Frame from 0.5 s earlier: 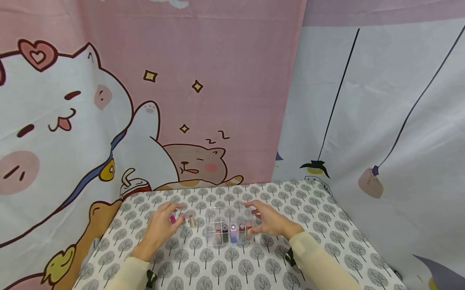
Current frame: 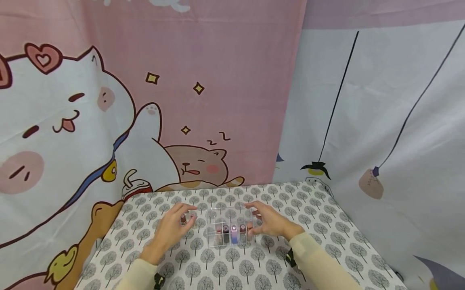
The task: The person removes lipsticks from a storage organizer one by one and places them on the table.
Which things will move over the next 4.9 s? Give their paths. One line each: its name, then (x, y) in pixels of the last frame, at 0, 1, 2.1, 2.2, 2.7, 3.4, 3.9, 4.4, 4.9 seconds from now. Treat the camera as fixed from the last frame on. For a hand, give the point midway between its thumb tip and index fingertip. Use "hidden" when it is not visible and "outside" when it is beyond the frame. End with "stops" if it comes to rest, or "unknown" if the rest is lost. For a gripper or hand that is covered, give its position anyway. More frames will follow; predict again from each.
clear pale pink lipstick: (219, 235) (219, 235) (219, 236) (219, 236) (219, 236) (218, 233) (217, 230) (214, 228) (210, 226)
left hand: (200, 214) (221, 226) (226, 230) (226, 230) (226, 230) (224, 228) (223, 227) (219, 224) (214, 221)

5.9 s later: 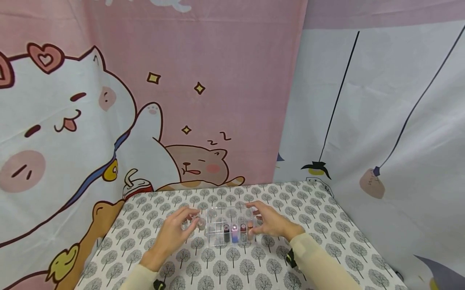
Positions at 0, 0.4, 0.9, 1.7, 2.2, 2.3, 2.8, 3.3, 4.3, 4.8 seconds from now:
clear pale pink lipstick: (200, 224) (193, 225) (183, 226) (172, 227) (167, 225) (166, 224) (165, 223) (165, 223) hidden hidden
left hand: (203, 218) (196, 219) (187, 222) (175, 223) (171, 220) (170, 219) (169, 217) (169, 217) (174, 214) (181, 213)

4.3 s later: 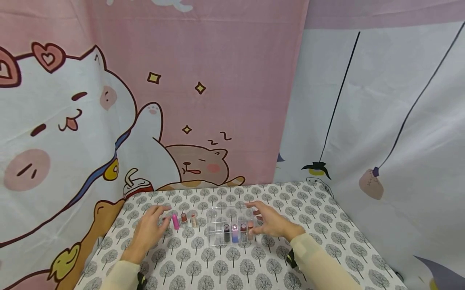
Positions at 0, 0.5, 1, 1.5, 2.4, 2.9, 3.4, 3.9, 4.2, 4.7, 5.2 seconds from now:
left hand: (174, 214) (181, 213) (195, 215) (209, 218) (225, 221) (232, 227) stops

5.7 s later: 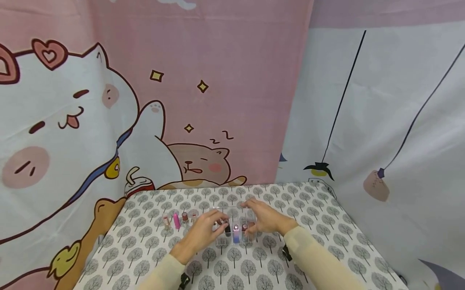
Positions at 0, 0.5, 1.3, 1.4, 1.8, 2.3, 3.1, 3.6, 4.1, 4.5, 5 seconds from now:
black lipstick: (227, 229) (225, 226) (219, 223) (219, 223) (213, 221) (205, 221) (197, 222) (195, 225) (195, 226) stops
left hand: (234, 224) (232, 221) (225, 217) (223, 216) (217, 215) (209, 215) (201, 216) (200, 218) (200, 219) (199, 219) (198, 222)

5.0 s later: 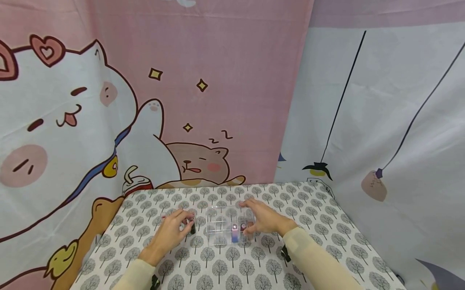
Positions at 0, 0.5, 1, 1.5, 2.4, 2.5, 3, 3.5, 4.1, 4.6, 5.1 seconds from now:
left hand: (197, 222) (197, 222) (197, 222) (197, 221) (201, 217) (202, 217) (211, 218) (221, 220) (231, 224) (236, 226) (240, 228)

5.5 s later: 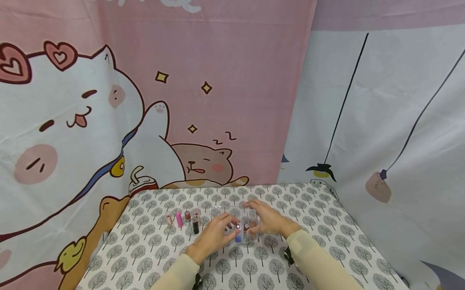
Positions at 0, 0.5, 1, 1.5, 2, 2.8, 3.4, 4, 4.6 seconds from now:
pink and blue gradient lipstick: (238, 234) (238, 234) (238, 233) (238, 233) (238, 232) (237, 230) (234, 227) (226, 225) (217, 224)
left hand: (244, 228) (244, 229) (244, 229) (245, 228) (244, 228) (243, 226) (239, 223) (231, 221) (223, 221)

